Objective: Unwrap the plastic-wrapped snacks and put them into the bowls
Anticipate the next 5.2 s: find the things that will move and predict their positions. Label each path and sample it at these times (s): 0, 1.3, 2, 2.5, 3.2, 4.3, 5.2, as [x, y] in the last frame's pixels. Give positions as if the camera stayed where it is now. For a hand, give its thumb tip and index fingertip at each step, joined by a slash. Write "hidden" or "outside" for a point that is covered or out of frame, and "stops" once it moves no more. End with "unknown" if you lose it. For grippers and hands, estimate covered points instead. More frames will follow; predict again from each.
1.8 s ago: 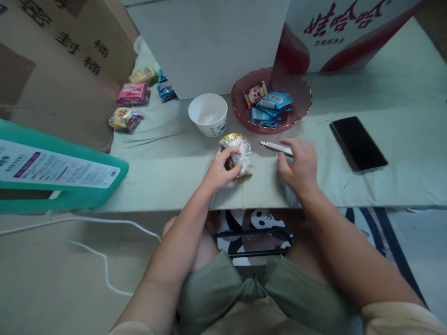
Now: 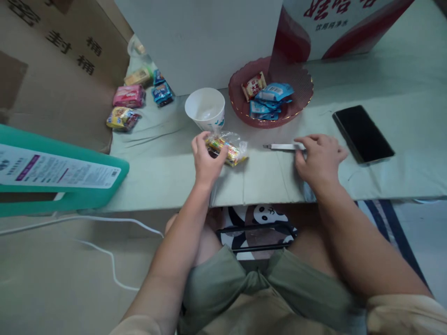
bunch of yellow snack bars: [226, 150] [245, 165] [239, 175] [240, 175] [243, 170] [251, 165] [251, 171]
clear plastic wrap: [230, 148] [246, 168] [227, 187] [229, 182] [228, 173] [252, 174] [250, 178]
left hand: [225, 148]/[210, 134] [225, 161]/[225, 163] [211, 141]/[207, 148] [199, 135]/[198, 146] [197, 125]/[197, 136] [243, 148]/[239, 157] [239, 168]/[232, 176]
right hand: [296, 151]/[292, 143] [268, 174]/[261, 172] [256, 185]/[238, 176] [257, 180]/[247, 179] [257, 184]/[252, 183] [273, 156]/[273, 157] [267, 178]/[243, 161]

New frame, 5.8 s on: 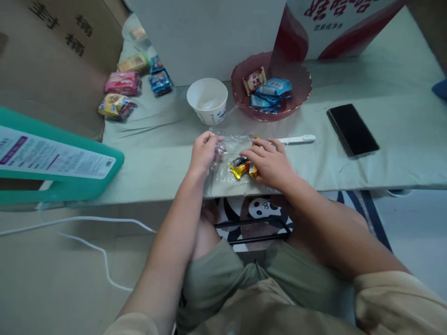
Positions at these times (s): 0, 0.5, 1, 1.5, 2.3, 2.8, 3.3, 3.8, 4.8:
bunch of yellow snack bars: [244, 167] [250, 167] [303, 89] [266, 102] stops
clear plastic wrap: [233, 164] [232, 157] [247, 161] [241, 156] [251, 157] [249, 146] [248, 143] [247, 152] [237, 157]
left hand: [220, 137]/[218, 140] [214, 137]/[215, 140] [227, 137]/[221, 142] [231, 148]/[226, 140] [228, 141]/[223, 141] [213, 139]/[208, 135] [199, 131]/[197, 129] [212, 141]/[205, 138] [213, 143]/[211, 136]
right hand: [256, 167]/[243, 158] [256, 169]/[244, 156] [276, 106]/[282, 79] [251, 159]/[258, 127] [287, 132]/[293, 127] [288, 131]/[294, 131] [298, 127]/[298, 129] [280, 148]/[289, 137] [256, 166]/[251, 163]

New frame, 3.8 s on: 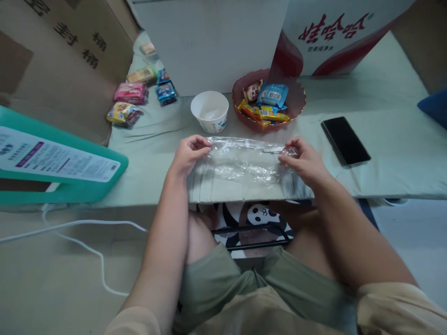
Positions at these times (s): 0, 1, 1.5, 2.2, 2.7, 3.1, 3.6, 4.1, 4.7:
clear plastic wrap: [246, 160] [236, 164] [236, 161] [238, 160] [237, 161] [232, 179] [247, 168] [253, 160] [255, 161]
left hand: [213, 150]/[207, 146] [214, 151]/[213, 144] [217, 141]/[216, 143] [219, 145]/[214, 134] [207, 156]/[212, 140] [217, 152]/[218, 144] [216, 134]/[218, 126] [245, 154]/[242, 152] [241, 160]/[242, 156]
right hand: [277, 157]/[285, 147] [255, 174]/[250, 170] [261, 170]/[260, 175] [258, 179]/[257, 169] [270, 174]/[265, 177] [264, 181]/[258, 177] [246, 165]/[250, 168] [263, 152]/[260, 150] [267, 157]/[264, 158]

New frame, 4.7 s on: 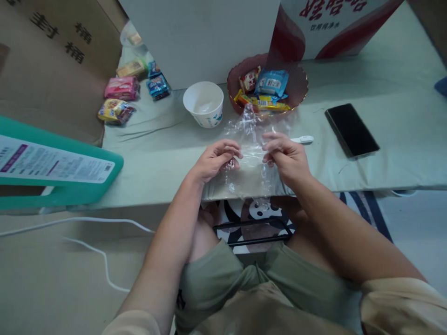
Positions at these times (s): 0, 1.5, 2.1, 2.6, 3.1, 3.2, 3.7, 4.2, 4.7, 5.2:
clear plastic wrap: [253, 156] [241, 152] [243, 149] [188, 83] [208, 103] [205, 101] stops
yellow and brown snack bundle: [116, 112] [116, 112] [116, 112] [116, 112] [116, 112] [116, 112] [118, 109] [138, 112] [222, 147] [226, 140]
clear plastic wrap: [117, 112] [117, 112] [117, 112] [117, 112] [117, 112] [117, 112] [119, 109] [139, 113] [223, 147] [229, 142]
left hand: [238, 156]/[238, 151] [230, 154]/[224, 145] [247, 148]/[239, 139] [192, 95]/[181, 94] [216, 98]/[211, 93] [208, 85]/[205, 87] [142, 122]/[126, 103] [150, 122]/[140, 117] [219, 147]/[213, 144] [231, 138]/[219, 130]
right hand: [266, 151]/[262, 152] [250, 152]/[256, 142] [246, 147]/[248, 149] [242, 133]/[237, 141] [247, 119]/[232, 145] [242, 118]/[230, 144] [218, 137]/[221, 154] [218, 138]/[221, 153] [228, 150]/[226, 134] [266, 147]/[260, 138]

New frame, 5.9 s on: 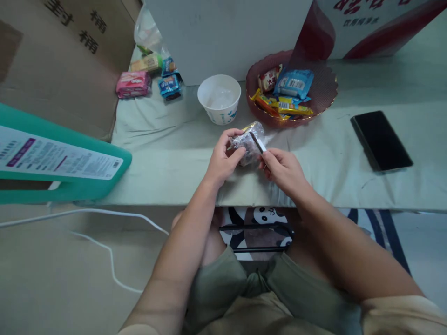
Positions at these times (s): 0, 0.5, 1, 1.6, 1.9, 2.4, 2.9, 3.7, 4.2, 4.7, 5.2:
white utility knife: [261, 148] [281, 154] [311, 154] stops
yellow and brown snack bundle: [247, 144] [227, 133] [242, 149] [242, 155] [246, 157] [242, 163] [243, 163] [248, 154] [250, 157] [256, 152] [293, 134]
clear plastic wrap: [248, 144] [232, 132] [245, 150] [258, 157] [244, 155] [240, 162] [234, 163] [252, 154] [252, 163] [245, 159] [243, 161]
left hand: [245, 149]/[241, 135] [223, 132]/[213, 125] [230, 145]/[225, 133] [234, 149]/[231, 151] [198, 148]/[188, 145] [212, 156]/[205, 134] [231, 162]/[222, 178] [240, 151]/[237, 159] [228, 137]/[234, 144] [223, 139]/[230, 141] [203, 136]/[203, 143]
right hand: [260, 152]/[257, 165] [277, 157]/[278, 163] [267, 169]/[255, 159] [288, 164]/[280, 166] [306, 160]/[299, 162] [277, 153]/[277, 156] [272, 155]/[272, 156] [251, 165]/[259, 159] [254, 167]/[264, 148] [261, 147]/[255, 139] [293, 138]/[311, 107]

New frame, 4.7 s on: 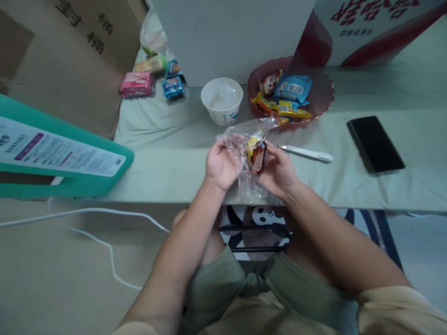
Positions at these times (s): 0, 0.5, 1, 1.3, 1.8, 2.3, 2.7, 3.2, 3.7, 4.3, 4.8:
yellow and brown snack bundle: [256, 153] [292, 135] [298, 93] stops
clear plastic wrap: [246, 158] [244, 160] [233, 177] [238, 171] [238, 173] [236, 176] [252, 168] [239, 173] [240, 172] [239, 197] [253, 156]
left hand: [225, 138]/[232, 140] [206, 135]/[206, 142] [217, 137]/[207, 133] [216, 175]/[218, 149] [198, 170]/[203, 161] [200, 160]/[198, 147] [206, 180]/[215, 163] [194, 157]/[200, 167] [202, 161]/[202, 163] [219, 171]/[220, 159] [228, 159]/[244, 154]
right hand: [261, 147]/[255, 140] [292, 138]/[309, 110] [254, 168]/[251, 153] [252, 196]/[233, 178] [283, 187]/[268, 167] [254, 206]/[249, 207] [303, 156]/[287, 159] [287, 171]/[280, 160] [281, 176]/[291, 149] [244, 195]/[256, 148] [253, 152]/[256, 157]

